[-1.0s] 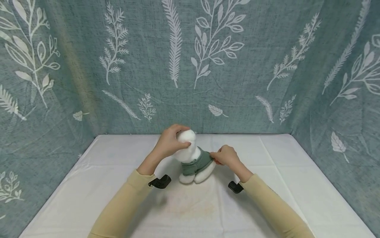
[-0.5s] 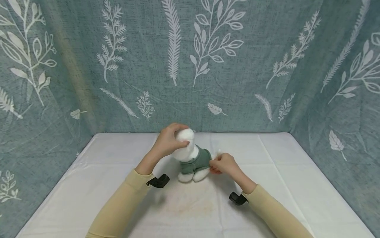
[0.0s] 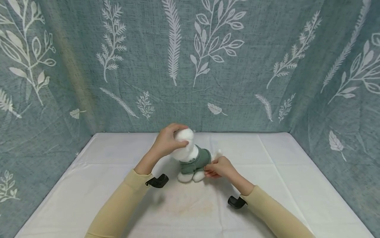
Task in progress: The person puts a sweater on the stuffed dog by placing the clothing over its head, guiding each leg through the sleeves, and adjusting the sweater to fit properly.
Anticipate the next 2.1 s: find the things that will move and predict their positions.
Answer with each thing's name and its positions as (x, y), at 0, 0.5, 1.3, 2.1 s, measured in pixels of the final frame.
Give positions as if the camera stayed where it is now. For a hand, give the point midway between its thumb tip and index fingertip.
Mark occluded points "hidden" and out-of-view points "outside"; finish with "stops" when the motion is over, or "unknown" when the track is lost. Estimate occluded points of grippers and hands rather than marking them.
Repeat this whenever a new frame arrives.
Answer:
green dog sweater: (198, 161) (198, 163) (199, 166) (190, 169)
left hand: (182, 134) (181, 135) (182, 137) (171, 131)
right hand: (197, 168) (199, 149) (196, 152) (181, 146)

